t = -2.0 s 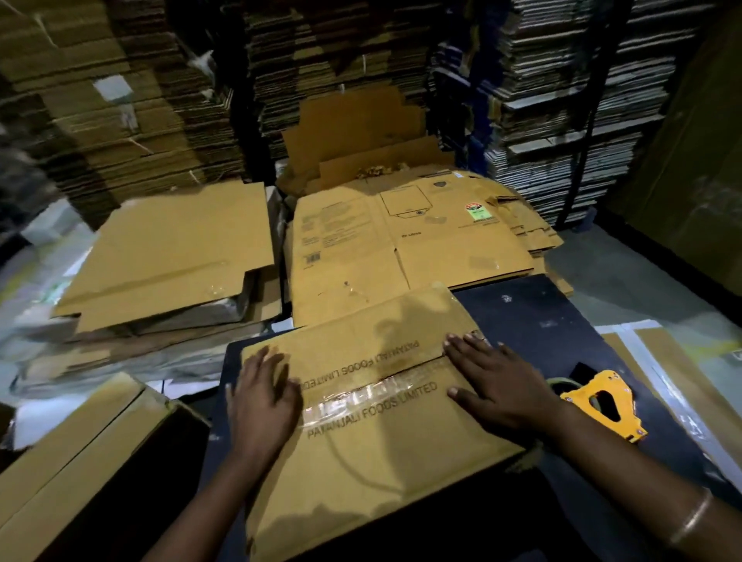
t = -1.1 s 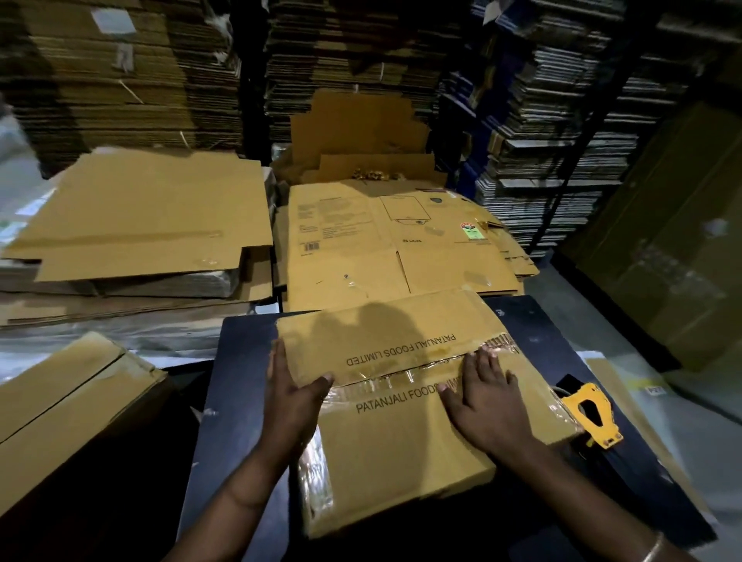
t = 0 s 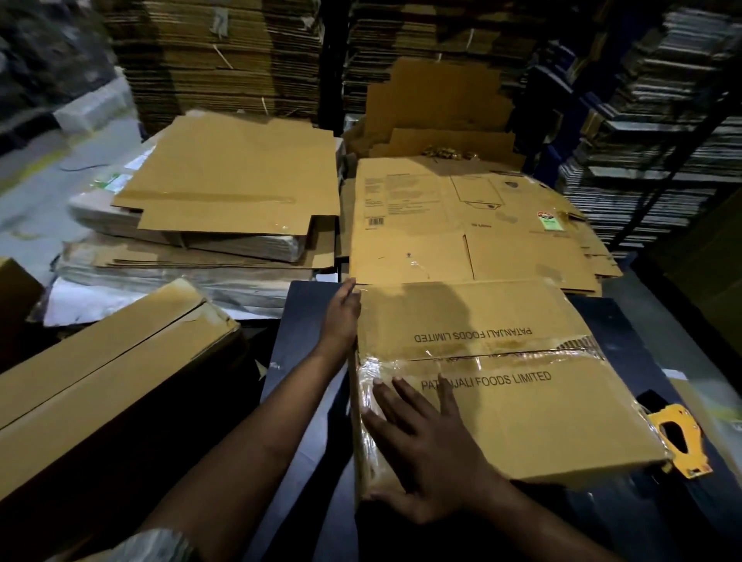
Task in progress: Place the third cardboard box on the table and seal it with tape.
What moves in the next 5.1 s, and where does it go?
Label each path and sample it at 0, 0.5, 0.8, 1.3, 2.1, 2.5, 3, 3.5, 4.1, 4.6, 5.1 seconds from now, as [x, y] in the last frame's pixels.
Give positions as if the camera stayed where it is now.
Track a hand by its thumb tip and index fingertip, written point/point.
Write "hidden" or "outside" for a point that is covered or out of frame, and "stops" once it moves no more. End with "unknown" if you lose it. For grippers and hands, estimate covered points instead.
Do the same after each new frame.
Patanjali printed cardboard box: [493, 388] [482, 384] [446, 367] [485, 388] [486, 355] [646, 286] outside outside [734, 447] stops
left hand: [358, 291]/[353, 276] [365, 294]/[362, 292] [341, 317]/[333, 320] [406, 434]/[380, 378] [482, 369]/[449, 313] [699, 291]/[617, 236] outside outside outside/[719, 435] outside [616, 354]/[617, 345]
right hand: [363, 489]/[366, 413] [382, 496]/[370, 404] [437, 497]/[401, 419] [536, 412]/[532, 396] [529, 372]/[551, 337] [735, 296]/[730, 261] outside outside outside outside [659, 377]/[659, 386]

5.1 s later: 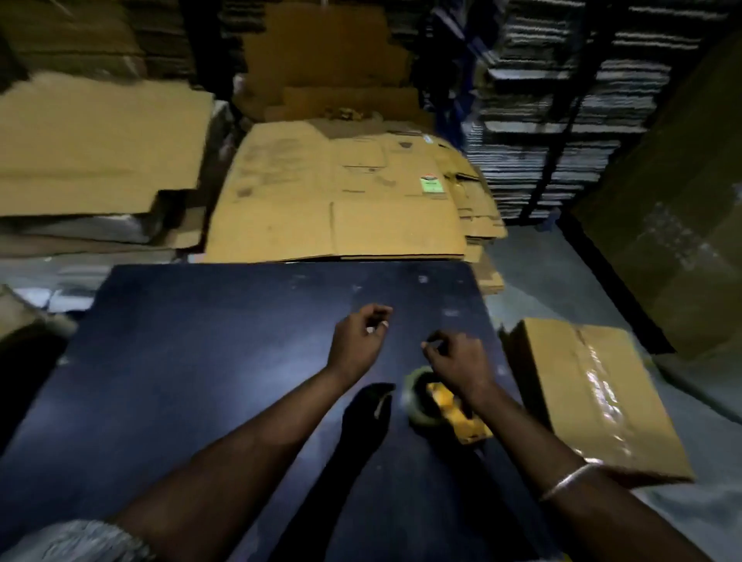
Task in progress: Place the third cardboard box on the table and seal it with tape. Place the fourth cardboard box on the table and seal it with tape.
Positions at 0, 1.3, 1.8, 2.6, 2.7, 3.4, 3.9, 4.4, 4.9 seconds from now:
long cardboard box: [21, 330] [21, 330] outside outside outside [112, 334] [237, 347] [226, 347] [227, 343]
left hand: [384, 324]/[389, 315] outside outside outside outside outside [153, 280]/[141, 253] [201, 305]/[196, 262] [211, 311]/[211, 268]
right hand: [423, 345]/[429, 353] outside outside outside outside [10, 272]/[54, 244] [229, 321]/[267, 285] [298, 322]/[323, 306] [429, 448]/[482, 439]

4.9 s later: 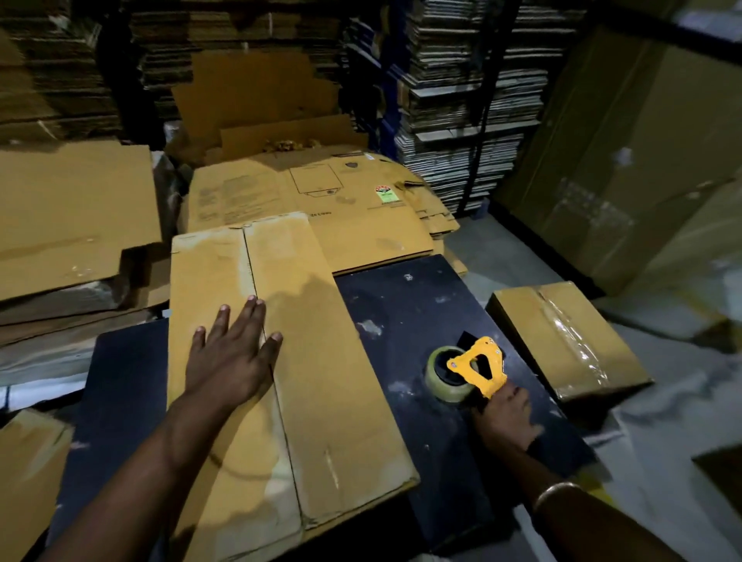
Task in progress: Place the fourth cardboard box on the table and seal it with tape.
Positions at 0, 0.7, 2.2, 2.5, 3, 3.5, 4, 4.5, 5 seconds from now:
yellow tape dispenser with tape roll: [472, 369] [424, 313] [208, 219] [189, 228] [219, 240] [217, 234] [201, 218] [208, 223] [204, 228]
left hand: [277, 332]/[257, 297] [285, 352]/[276, 315] [216, 254]/[245, 301] [225, 286]/[234, 295] [244, 256]/[239, 256] [239, 229]/[239, 229] [240, 222]/[240, 228] [251, 231]/[238, 238] [238, 239]/[241, 244]
right hand: [471, 412]/[511, 391] [428, 351]/[430, 355] [279, 257]/[265, 300] [266, 266]/[258, 310] [280, 289]/[278, 319] [269, 287]/[268, 321] [259, 271]/[247, 304] [260, 273]/[259, 310] [258, 274]/[257, 307]

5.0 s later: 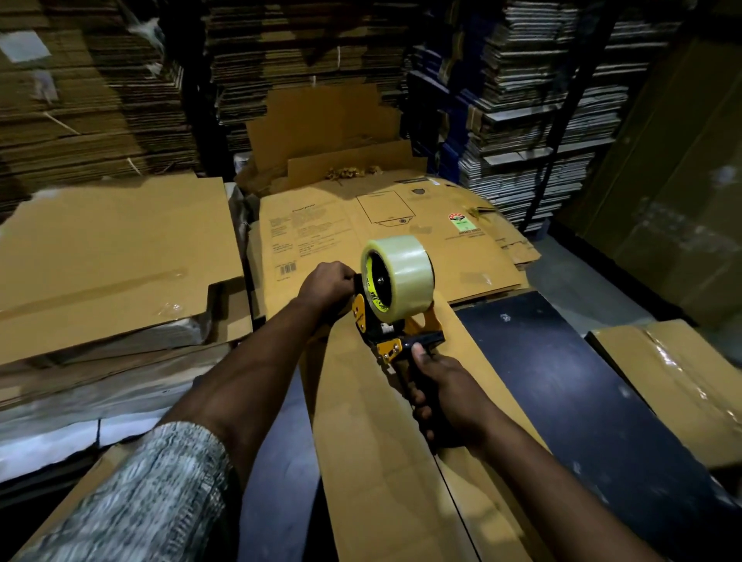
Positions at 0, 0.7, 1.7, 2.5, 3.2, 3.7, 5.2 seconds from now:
yellow tape dispenser with tape roll: [394, 307] [413, 346] [437, 397] [459, 398] [453, 385] [512, 455] hidden
left hand: [352, 287]/[352, 292] [374, 332]/[385, 306] [393, 374]/[403, 350] [401, 338]/[407, 312] [411, 346]/[416, 318] [454, 409]/[467, 385] unknown
right hand: [412, 344]/[413, 382] [434, 391]/[425, 431] [464, 452]/[470, 501] [492, 451]/[486, 490] [487, 427]/[493, 474] [562, 531]/outside unknown

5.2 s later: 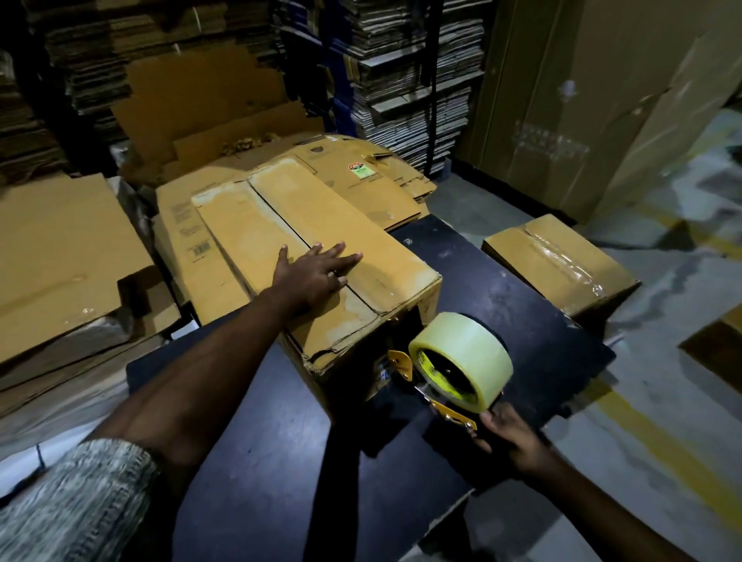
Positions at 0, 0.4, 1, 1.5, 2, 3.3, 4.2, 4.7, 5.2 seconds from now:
long cardboard box: [315, 272] [315, 272] [315, 272] [315, 272] [315, 272] [338, 266] [341, 293] [361, 282] [350, 276]
yellow tape dispenser with tape roll: hidden hidden [450, 383] [467, 368] [510, 339] [437, 194] [376, 211] [350, 236] [309, 252]

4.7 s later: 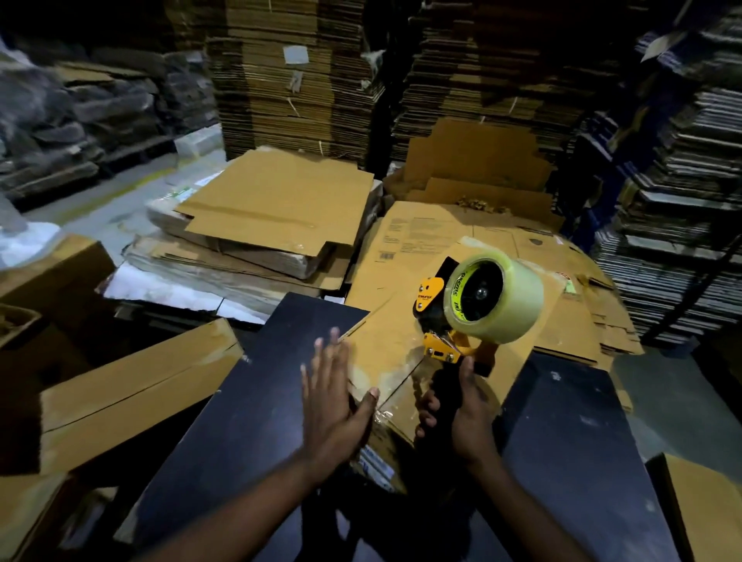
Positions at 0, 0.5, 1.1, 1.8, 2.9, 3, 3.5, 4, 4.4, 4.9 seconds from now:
long cardboard box: [446, 353] [450, 346] [481, 358] [449, 350] stops
yellow tape dispenser with tape roll: [473, 315] [433, 304] [394, 275] [389, 274] [367, 323] [366, 326] [362, 323] [361, 315] [363, 306] [355, 325]
left hand: [375, 385]/[349, 335] [398, 370]/[322, 340] [372, 351]/[341, 301] [358, 318]/[360, 319] [350, 281]/[342, 289] [350, 283]/[344, 288] [348, 289]/[341, 292] [352, 286]/[344, 298] [353, 283]/[346, 295] [359, 276]/[351, 289]
right hand: [463, 358]/[428, 395] [448, 340]/[422, 381] [397, 309]/[380, 349] [389, 307]/[384, 353] [378, 362]/[370, 410] [377, 363]/[367, 411] [369, 354]/[363, 406] [368, 348]/[359, 401] [366, 337]/[361, 390] [361, 362]/[361, 407]

